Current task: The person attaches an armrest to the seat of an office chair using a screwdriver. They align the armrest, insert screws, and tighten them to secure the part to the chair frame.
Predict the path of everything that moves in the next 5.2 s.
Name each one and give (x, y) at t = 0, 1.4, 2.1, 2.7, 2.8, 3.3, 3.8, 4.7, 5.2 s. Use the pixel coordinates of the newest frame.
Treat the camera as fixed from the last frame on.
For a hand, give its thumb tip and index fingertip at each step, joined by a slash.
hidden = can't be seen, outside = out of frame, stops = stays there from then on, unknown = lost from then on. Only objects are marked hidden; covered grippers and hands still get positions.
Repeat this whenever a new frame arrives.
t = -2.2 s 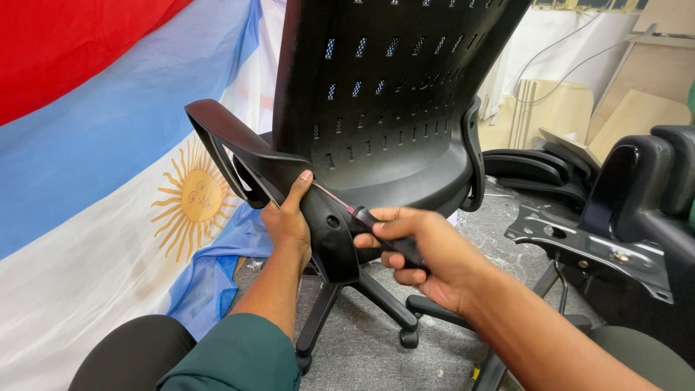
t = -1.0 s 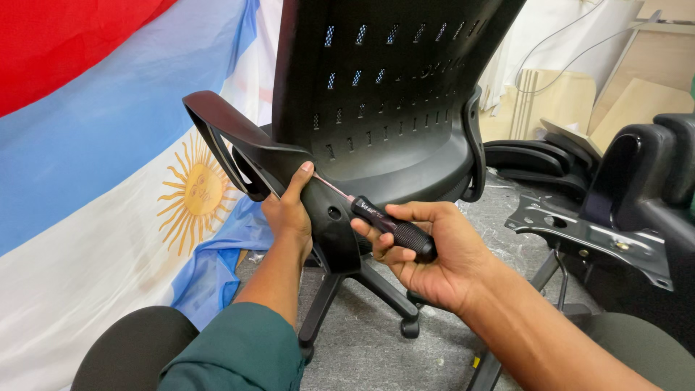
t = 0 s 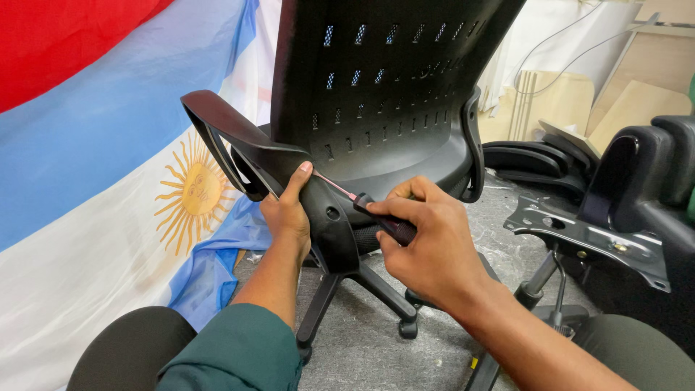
right hand: (383, 231)/(370, 205) (413, 229)/(407, 229) (402, 231)/(410, 216) (390, 231)/(399, 214) (385, 239)/(395, 219) (391, 230)/(398, 205) (401, 231)/(410, 214) (401, 240)/(411, 222) (395, 237)/(403, 222)

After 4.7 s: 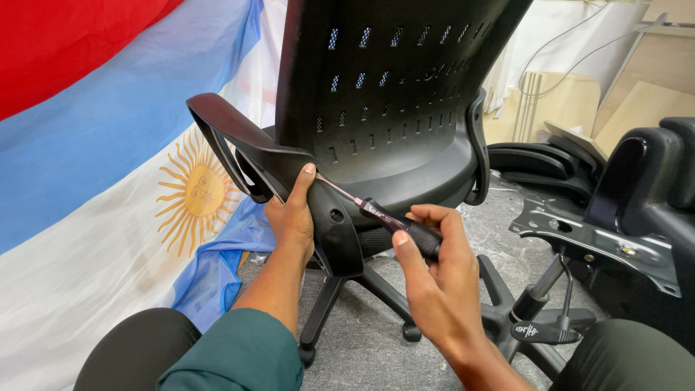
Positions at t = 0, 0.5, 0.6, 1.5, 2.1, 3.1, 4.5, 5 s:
right hand: (404, 242)/(414, 224) (398, 238)/(406, 224) (390, 243)/(399, 226) (391, 235)/(399, 209) (399, 232)/(410, 210) (388, 232)/(397, 203) (398, 235)/(415, 205) (390, 233)/(402, 214)

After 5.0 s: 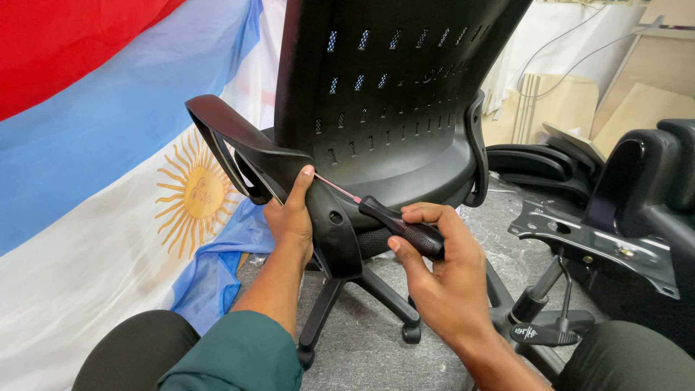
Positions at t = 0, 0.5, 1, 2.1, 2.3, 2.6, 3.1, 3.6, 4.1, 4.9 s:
right hand: (392, 235)/(403, 216) (393, 230)/(404, 205) (401, 227)/(412, 214) (398, 237)/(405, 210) (392, 235)/(400, 216) (398, 231)/(410, 212) (392, 237)/(400, 214) (391, 230)/(409, 203) (395, 231)/(410, 213) (404, 231)/(414, 215)

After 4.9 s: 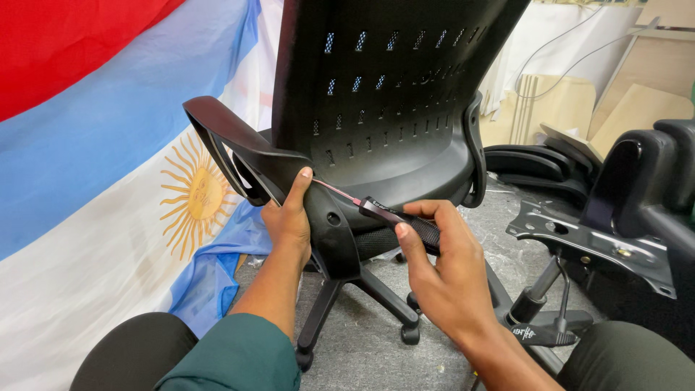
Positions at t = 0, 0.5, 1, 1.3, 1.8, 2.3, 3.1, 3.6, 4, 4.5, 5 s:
right hand: (403, 232)/(413, 216) (381, 242)/(395, 216) (387, 242)/(396, 218) (388, 242)/(397, 220) (393, 239)/(410, 217) (401, 230)/(406, 220) (414, 220)/(409, 223) (395, 232)/(401, 213) (399, 228)/(406, 209) (397, 229)/(402, 203) (404, 234)/(411, 207)

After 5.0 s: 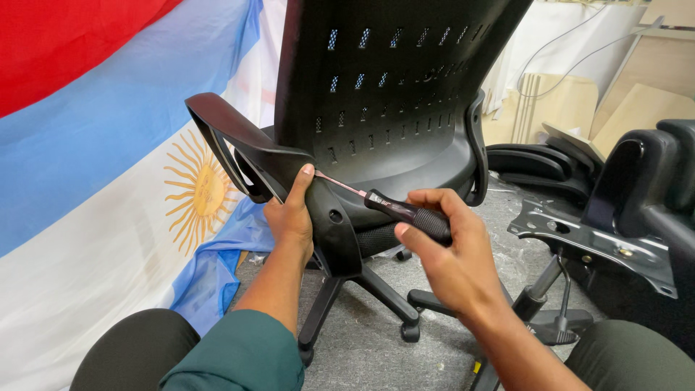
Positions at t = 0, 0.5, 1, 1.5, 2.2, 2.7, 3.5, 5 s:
right hand: (404, 231)/(412, 204) (410, 209)/(409, 197) (401, 223)/(408, 198) (404, 229)/(411, 203) (402, 233)/(409, 206) (404, 225)/(410, 207) stops

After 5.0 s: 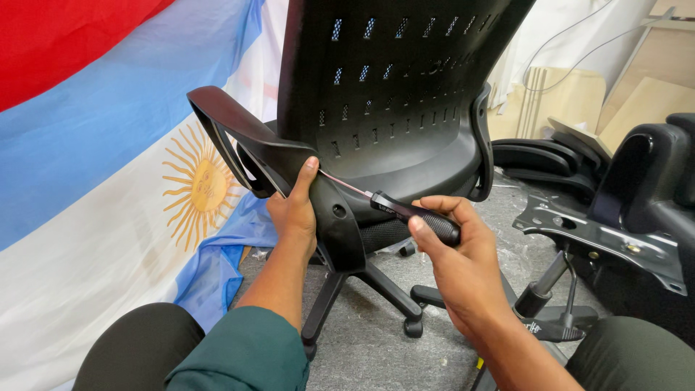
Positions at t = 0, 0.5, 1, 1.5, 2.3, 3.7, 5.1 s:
black-handled screwdriver: (389, 205) (389, 207) (387, 206) (390, 206) (386, 204) (388, 210) (386, 219)
right hand: (413, 222)/(418, 206) (428, 207)/(416, 210) (416, 217)/(419, 202) (411, 232)/(415, 209) (405, 226)/(409, 209) (409, 225)/(412, 213) (418, 218)/(403, 228)

